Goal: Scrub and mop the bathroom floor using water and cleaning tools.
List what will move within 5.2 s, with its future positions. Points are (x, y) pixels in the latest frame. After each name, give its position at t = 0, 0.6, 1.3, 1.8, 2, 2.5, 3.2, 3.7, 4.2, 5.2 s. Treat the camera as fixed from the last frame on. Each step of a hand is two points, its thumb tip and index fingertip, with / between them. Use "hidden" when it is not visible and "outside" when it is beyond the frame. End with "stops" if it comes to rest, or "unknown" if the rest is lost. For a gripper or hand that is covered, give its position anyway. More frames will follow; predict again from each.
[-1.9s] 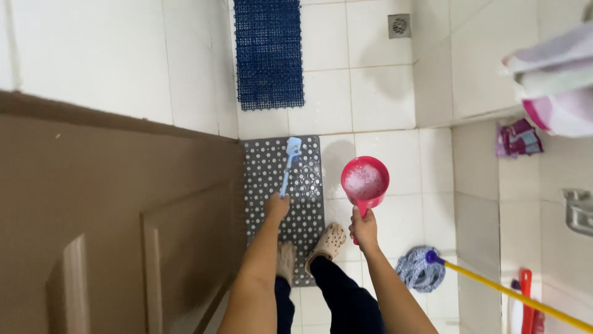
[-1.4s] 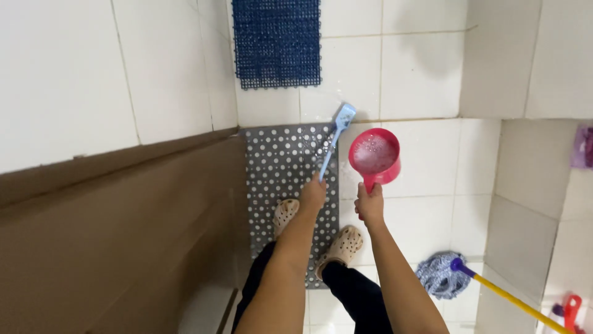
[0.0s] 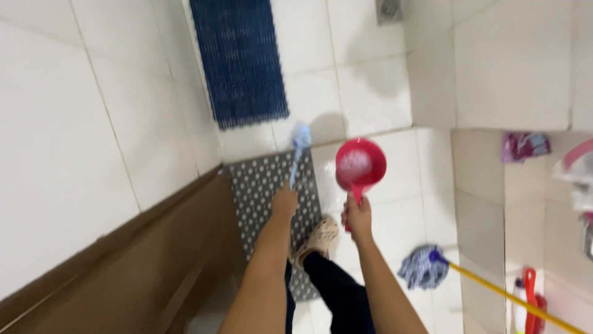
light blue long-handled scrub brush: (297, 156) (300, 120) (358, 135) (370, 131) (364, 102) (339, 113) (274, 126) (293, 118) (328, 166) (339, 146)
red plastic water dipper: (360, 167) (382, 179) (414, 182) (397, 175) (395, 176) (385, 175) (365, 194) (343, 159) (366, 189) (353, 217)
left hand: (301, 183)/(298, 175) (275, 156)/(274, 141) (322, 142)/(324, 130) (333, 135)/(339, 128) (341, 133)/(341, 125) (303, 132)/(307, 120) (257, 160)/(255, 150) (276, 150)/(272, 140) (309, 203)/(301, 186) (316, 180)/(315, 165)
right hand: (350, 193)/(350, 197) (372, 207)/(367, 213) (386, 199)/(391, 200) (380, 193)/(380, 193) (379, 196)/(380, 196) (375, 197)/(376, 198) (361, 224)/(357, 224) (321, 179)/(328, 176) (343, 210)/(346, 207) (338, 237)/(337, 236)

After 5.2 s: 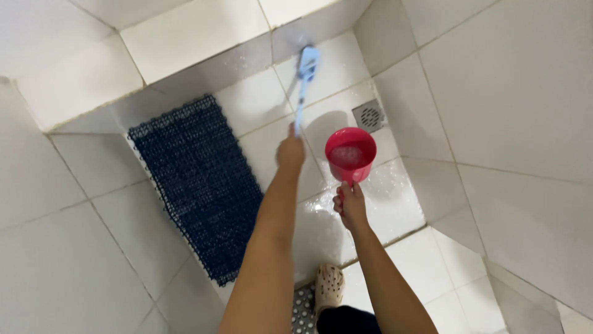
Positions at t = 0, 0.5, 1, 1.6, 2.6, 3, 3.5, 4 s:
light blue long-handled scrub brush: (303, 93) (322, 111) (250, 156) (244, 172) (300, 163) (288, 173) (277, 192) (314, 259)
red plastic water dipper: (350, 156) (350, 170) (325, 190) (286, 172) (328, 147) (358, 193) (347, 216) (387, 258)
left hand: (298, 140)/(291, 126) (301, 144)/(299, 129) (263, 199)/(255, 192) (249, 206)/(239, 195) (306, 198)/(298, 185) (290, 213)/(282, 197) (271, 232)/(265, 224) (282, 294)/(279, 283)
right hand: (344, 184)/(344, 184) (343, 193)/(343, 193) (323, 213)/(322, 213) (283, 205)/(285, 200) (310, 194)/(317, 173) (339, 237)/(347, 217) (339, 253)/(343, 236) (376, 290)/(384, 279)

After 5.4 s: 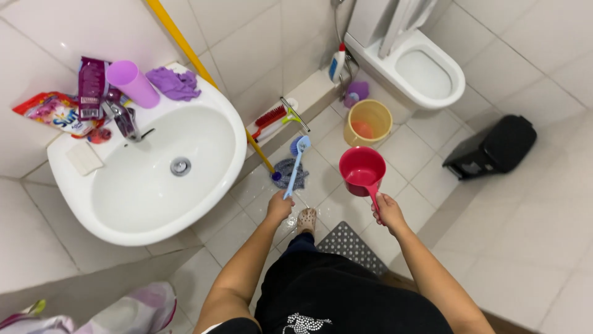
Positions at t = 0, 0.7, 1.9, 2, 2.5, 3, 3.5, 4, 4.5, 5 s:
light blue long-handled scrub brush: (296, 167) (313, 122) (294, 108) (289, 112) (295, 117) (303, 99) (306, 104) (306, 111) (310, 122) (309, 120)
red plastic water dipper: (362, 172) (369, 115) (335, 89) (332, 89) (328, 92) (329, 92) (331, 93) (336, 95) (338, 97) (333, 98)
left hand: (290, 196)/(290, 192) (316, 139)/(323, 142) (311, 106)/(303, 106) (309, 109)/(305, 109) (314, 118)/(303, 117) (307, 100)/(302, 101) (312, 106)/(305, 105) (313, 113)/(305, 111) (309, 110)/(308, 111) (305, 105)/(304, 103)
right hand: (378, 192)/(372, 199) (384, 129)/(384, 136) (347, 101)/(351, 104) (343, 101)/(346, 103) (341, 106)/(344, 108) (342, 105)/(343, 108) (343, 105)/(344, 108) (343, 107)/(346, 109) (345, 108)/(348, 112) (342, 109)/(343, 114)

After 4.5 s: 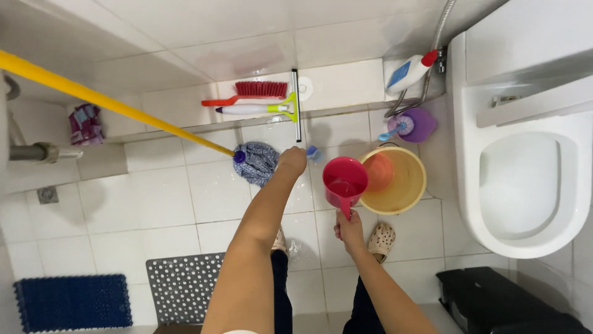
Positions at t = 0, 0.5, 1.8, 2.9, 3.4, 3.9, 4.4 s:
light blue long-handled scrub brush: (309, 152) (311, 146) (365, 152) stops
red plastic water dipper: (345, 183) (337, 177) outside outside outside outside outside
left hand: (299, 158)/(300, 156) (302, 143)/(307, 136) outside outside outside outside outside
right hand: (338, 208)/(340, 213) (334, 205)/(334, 208) outside outside unknown

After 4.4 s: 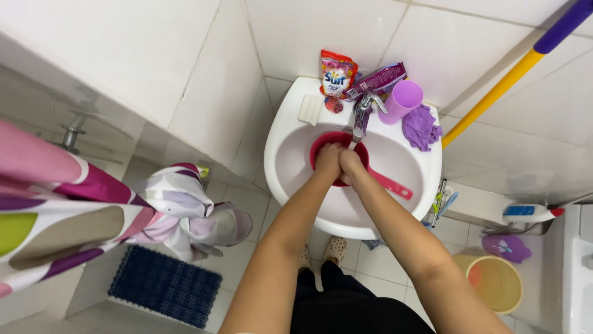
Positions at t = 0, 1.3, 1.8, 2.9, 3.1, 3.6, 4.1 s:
red plastic water dipper: (341, 160) (339, 165) (339, 169) (352, 180) (345, 177) (336, 176) (336, 176)
left hand: (343, 151)/(342, 150) (310, 158)/(309, 142) (318, 166)/(315, 161) (330, 162)/(334, 153) (322, 159)/(326, 150) (356, 156)/(356, 166) (358, 172)/(359, 177)
right hand: (337, 144)/(329, 145) (315, 160)/(328, 161) (332, 153)/(332, 144) (371, 165)/(379, 163) (354, 172)/(353, 169) (327, 189)/(326, 183) (337, 176)/(341, 165)

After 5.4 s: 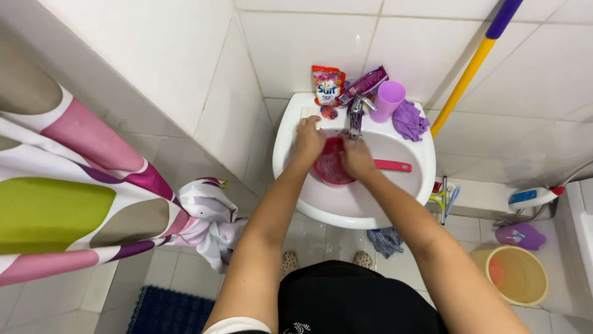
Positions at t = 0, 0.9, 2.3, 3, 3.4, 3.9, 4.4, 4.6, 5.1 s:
white bar of soap: (309, 114) hidden hidden hidden (353, 159) (359, 163) (357, 161) (349, 158) (302, 119)
left hand: (324, 130)/(322, 122) (347, 163)/(347, 160) (343, 146)/(344, 142) (349, 155)/(351, 152) (349, 143)/(350, 140) (358, 145)/(357, 143) (355, 147)/(352, 133) (340, 148)/(343, 131) (321, 132)/(316, 117)
right hand: (342, 153)/(344, 135) (346, 154)/(338, 154) (344, 144)/(334, 148) (352, 160)/(354, 157) (348, 148)/(350, 146) (358, 147)/(360, 146) (356, 139)/(354, 141) (345, 139)/(343, 140) (370, 137)/(370, 134)

